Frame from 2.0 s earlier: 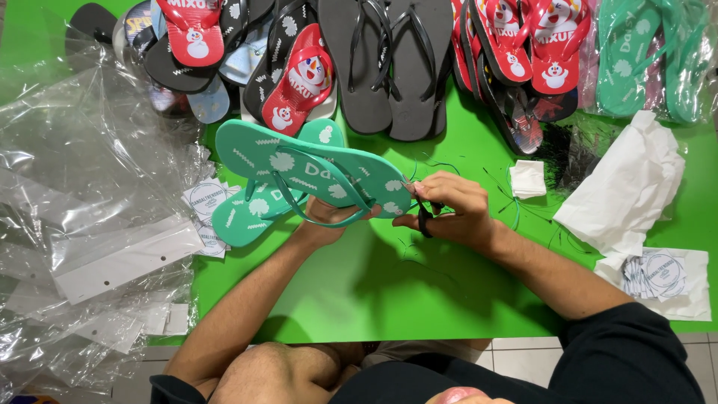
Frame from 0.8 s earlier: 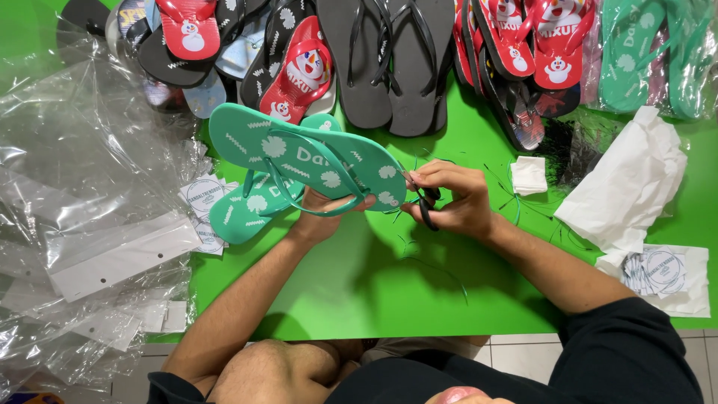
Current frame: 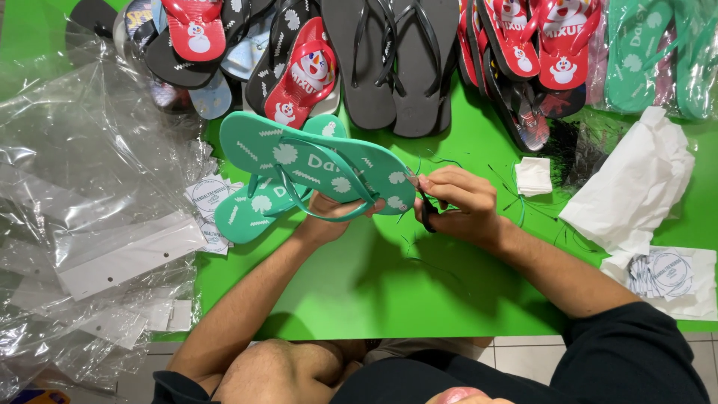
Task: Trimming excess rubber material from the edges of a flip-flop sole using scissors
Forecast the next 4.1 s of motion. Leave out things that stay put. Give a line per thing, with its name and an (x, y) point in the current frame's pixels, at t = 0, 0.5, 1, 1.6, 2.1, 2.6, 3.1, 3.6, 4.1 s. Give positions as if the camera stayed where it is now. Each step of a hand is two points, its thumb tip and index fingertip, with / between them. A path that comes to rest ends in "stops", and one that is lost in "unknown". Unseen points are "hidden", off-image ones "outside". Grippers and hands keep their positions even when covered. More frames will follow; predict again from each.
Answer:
left hand: (370, 205)/(371, 203) (367, 201)/(370, 206) (363, 201)/(369, 201) (365, 198)/(366, 208) (372, 199)/(371, 209) (368, 208)/(369, 196) (371, 203)/(366, 183) stops
right hand: (413, 192)/(418, 189) (413, 194)/(416, 193) (413, 193)/(416, 194) (416, 194)/(418, 194) (416, 194)/(417, 195) (415, 198)/(417, 196) (412, 199)/(414, 190) (408, 209)/(413, 189) (409, 208)/(413, 188)

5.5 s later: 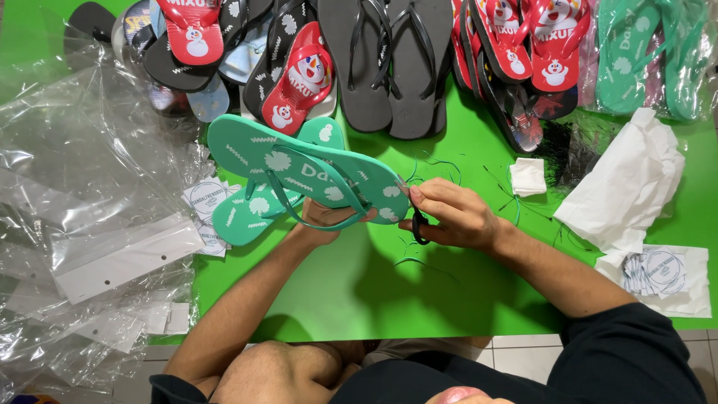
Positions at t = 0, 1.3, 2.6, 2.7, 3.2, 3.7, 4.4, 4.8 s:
left hand: (359, 213)/(360, 198) (359, 210)/(358, 193) (373, 219)/(365, 201) (373, 218)/(364, 200) (370, 218)/(364, 202) (375, 217)/(360, 206) (390, 218)/(370, 201) (380, 221)/(366, 196)

